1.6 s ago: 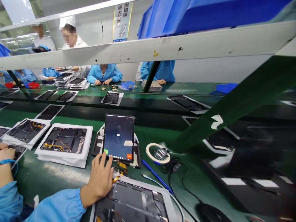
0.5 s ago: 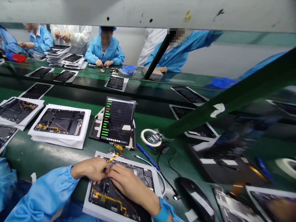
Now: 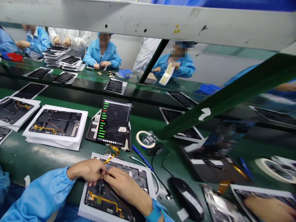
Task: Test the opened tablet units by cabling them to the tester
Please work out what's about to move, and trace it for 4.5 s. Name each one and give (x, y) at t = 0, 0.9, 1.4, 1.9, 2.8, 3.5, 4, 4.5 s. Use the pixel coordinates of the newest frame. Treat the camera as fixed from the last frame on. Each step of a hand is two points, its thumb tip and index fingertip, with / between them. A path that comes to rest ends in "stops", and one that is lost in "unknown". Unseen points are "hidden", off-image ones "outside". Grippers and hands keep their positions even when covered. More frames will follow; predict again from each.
opened tablet on white foam sheet: (118, 191) (118, 191) (118, 191) (118, 191) (123, 186) (126, 193) (160, 115) (146, 103)
blue pen: (142, 158) (137, 150) (160, 167) (162, 172) (142, 144) (144, 151) stops
orange flex ribbon cable: (108, 160) (111, 155) stops
left hand: (98, 179)/(101, 181) (121, 188)/(124, 175) (122, 190)/(123, 169) unknown
right hand: (106, 179)/(107, 182) (144, 156)/(145, 158) (147, 163)/(148, 167) (147, 166)/(152, 174) (137, 152)/(140, 153) (134, 183)/(143, 184) (196, 117)/(187, 122) (159, 100)/(160, 104)

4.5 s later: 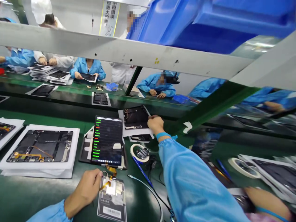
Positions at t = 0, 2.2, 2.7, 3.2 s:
opened tablet on white foam sheet: (136, 117) (118, 123) stops
right hand: (147, 115)/(148, 118) (64, 146)/(70, 149) (63, 146)/(69, 151) (65, 147)/(68, 152)

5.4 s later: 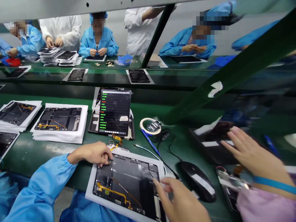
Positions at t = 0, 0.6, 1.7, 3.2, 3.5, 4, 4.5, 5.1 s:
opened tablet on white foam sheet: (127, 185) (125, 178) stops
white charging cable: (150, 152) (150, 152) (150, 152) (150, 152) (150, 152) (150, 152) (150, 146) (142, 150)
left hand: (106, 162)/(110, 163) (106, 167)/(110, 172) (109, 170)/(109, 173) (107, 173)/(111, 176) (107, 171)/(110, 174) (112, 163)/(110, 166) (141, 155)/(142, 158) (140, 155)/(142, 158)

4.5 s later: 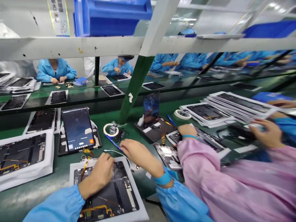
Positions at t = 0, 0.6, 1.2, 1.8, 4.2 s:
white charging cable: (116, 152) (112, 159) (133, 167) (141, 180) hidden
left hand: (111, 163)/(114, 166) (111, 164)/(114, 166) (112, 161)/(114, 162) (114, 160)/(115, 163) (116, 169)/(117, 173)
right hand: (121, 149)/(121, 151) (111, 152)/(108, 153) (130, 163)/(125, 163) (136, 177)/(136, 182) unknown

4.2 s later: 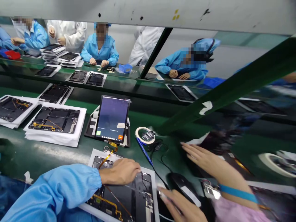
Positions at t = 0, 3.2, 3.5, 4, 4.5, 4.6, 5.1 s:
black USB cable: (160, 178) (153, 177) (153, 173) (154, 175) (151, 174) (151, 174) (149, 177)
black computer mouse: (184, 189) (184, 189) (184, 189) (184, 189) (184, 189) (184, 189) (175, 177)
left hand: (138, 170)/(137, 173) (131, 146)/(131, 137) (137, 164)/(134, 165) (138, 159)/(134, 162) (136, 160)/(138, 162) (136, 160)/(137, 163) (134, 166)/(135, 169)

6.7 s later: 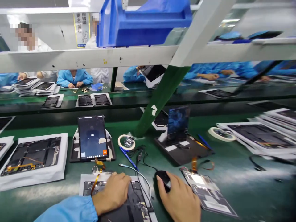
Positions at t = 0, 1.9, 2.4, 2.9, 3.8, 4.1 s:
opened tablet on white foam sheet: (117, 202) (117, 202) (117, 202) (117, 219) outside outside
black USB cable: (144, 190) (148, 182) hidden hidden (157, 199) (157, 199)
black computer mouse: (164, 181) (173, 189) stops
left hand: (126, 182)/(128, 187) (127, 174)/(131, 179) (94, 178)/(93, 163) (90, 181)/(94, 170) (91, 203)/(96, 203) (91, 202)/(96, 203)
right hand: (160, 177)/(166, 172) (158, 207)/(157, 204) unknown

